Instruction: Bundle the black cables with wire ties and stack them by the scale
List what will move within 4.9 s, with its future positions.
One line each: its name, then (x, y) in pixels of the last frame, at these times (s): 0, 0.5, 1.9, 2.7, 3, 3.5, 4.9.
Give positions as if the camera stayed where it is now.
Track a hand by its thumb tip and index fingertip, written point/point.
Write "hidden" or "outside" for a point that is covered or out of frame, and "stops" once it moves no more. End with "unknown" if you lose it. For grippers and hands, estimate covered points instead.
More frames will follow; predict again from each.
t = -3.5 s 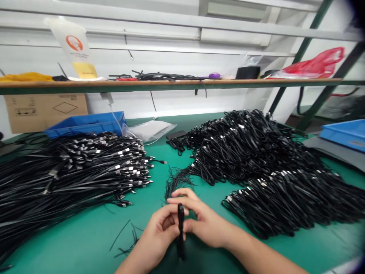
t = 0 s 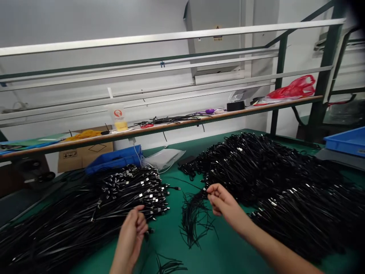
black USB cable: (171, 178) (179, 171) (184, 222) (184, 223) (177, 219) (187, 208) (196, 228)
left hand: (140, 206)/(143, 209) (178, 212)/(180, 226) (191, 221)/(192, 223) (175, 213)/(174, 218) (159, 209)/(156, 211) (170, 211)/(164, 211) (182, 213)/(182, 219)
right hand: (209, 197)/(210, 197) (209, 214)/(202, 209) (199, 237)/(192, 235) (200, 233)/(193, 234) (203, 229)/(195, 230) (215, 202)/(214, 199) (206, 213)/(201, 217)

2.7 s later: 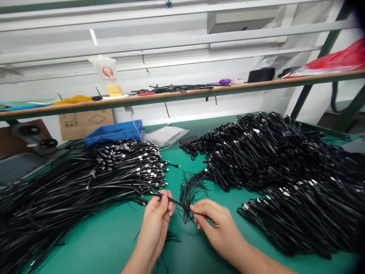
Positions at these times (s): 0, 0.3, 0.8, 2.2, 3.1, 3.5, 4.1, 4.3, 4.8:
black USB cable: (179, 203) (171, 199) (183, 188) (192, 209) (182, 207) (184, 208) (190, 212) (193, 205) (194, 209)
left hand: (169, 193)/(168, 197) (151, 187)/(148, 188) (164, 191)/(158, 189) (178, 193)/(177, 198) (180, 201)/(178, 202) (189, 206)/(188, 206) (184, 209)/(187, 212) (189, 209)/(180, 188) (187, 208)/(193, 208)
right hand: (196, 214)/(188, 215) (199, 211)/(190, 211) (217, 185)/(215, 181) (205, 195)/(198, 197) (197, 216)/(191, 219) (197, 217)/(190, 221) (194, 216)/(193, 218) (200, 209)/(197, 210) (201, 212)/(196, 212)

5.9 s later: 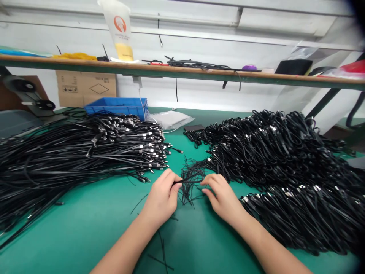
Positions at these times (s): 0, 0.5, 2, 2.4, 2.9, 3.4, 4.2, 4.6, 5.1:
black USB cable: (184, 181) (182, 181) (187, 198) (188, 199) (201, 211) (202, 207) (206, 220) (194, 197) (200, 203)
thin black wire tie: hidden hidden hidden hidden (203, 204) (202, 206) (201, 198) (200, 195) (202, 209)
left hand: (179, 182)/(182, 185) (180, 183)/(182, 182) (203, 197)/(197, 202) (201, 199)/(201, 206) (204, 199)/(204, 207) (206, 204)/(199, 203) (202, 211)/(205, 216) (200, 199)/(195, 200) (206, 207)/(200, 207)
right hand: (205, 188)/(200, 185) (208, 190)/(204, 195) (206, 201)/(196, 196) (204, 199)/(197, 202) (211, 201)/(204, 210) (210, 203)/(204, 208) (203, 211)/(207, 218) (210, 200)/(201, 198) (205, 209)/(203, 213)

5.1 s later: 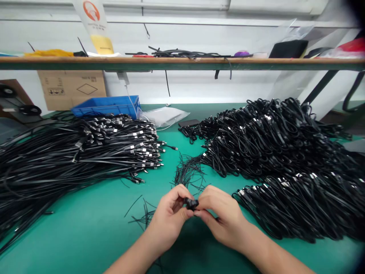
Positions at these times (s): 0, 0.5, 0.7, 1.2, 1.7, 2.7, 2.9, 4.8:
black USB cable: (192, 204) (188, 196) (191, 204) (195, 205) (191, 200) (191, 218) (205, 191) hidden
thin black wire tie: (194, 210) (190, 204) (192, 206) hidden hidden hidden hidden hidden
left hand: (198, 208)/(191, 208) (189, 199)/(186, 201) (195, 204)/(186, 203) (187, 202)/(192, 207) (190, 198)/(190, 205) (202, 218)/(193, 205) (184, 186)/(185, 184) unknown
right hand: (197, 209)/(195, 214) (196, 204)/(191, 199) (201, 206)/(191, 205) (192, 201)/(194, 211) (192, 201)/(199, 211) (191, 218)/(179, 215) (205, 196)/(200, 195) (333, 177)/(321, 169)

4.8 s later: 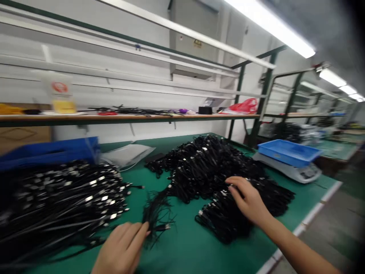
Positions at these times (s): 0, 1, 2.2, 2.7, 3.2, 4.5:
black USB cable: hidden (127, 188) (140, 206) (129, 233) (123, 227) (135, 228)
right hand: (233, 183)/(229, 180) (179, 199)/(174, 187) (138, 249)/(141, 249) (142, 248)/(139, 252) (150, 231)/(147, 228) (153, 227)/(142, 222)

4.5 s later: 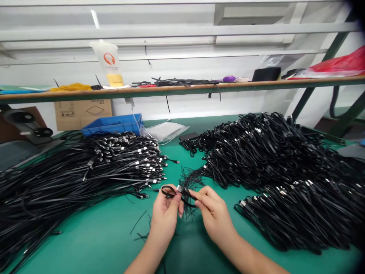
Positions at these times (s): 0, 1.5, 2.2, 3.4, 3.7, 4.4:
black USB cable: (181, 195) (182, 202) (187, 200) (192, 203) (192, 203) (182, 193)
left hand: (183, 191)/(177, 194) (186, 201)/(187, 205) (187, 201)/(175, 180) (187, 207)/(193, 201) (186, 207)/(192, 204) (185, 196)/(184, 194)
right hand: (198, 199)/(187, 191) (189, 206)/(193, 211) (194, 203)/(204, 207) (196, 204)/(198, 216) (194, 205)/(198, 216) (205, 207)/(199, 212)

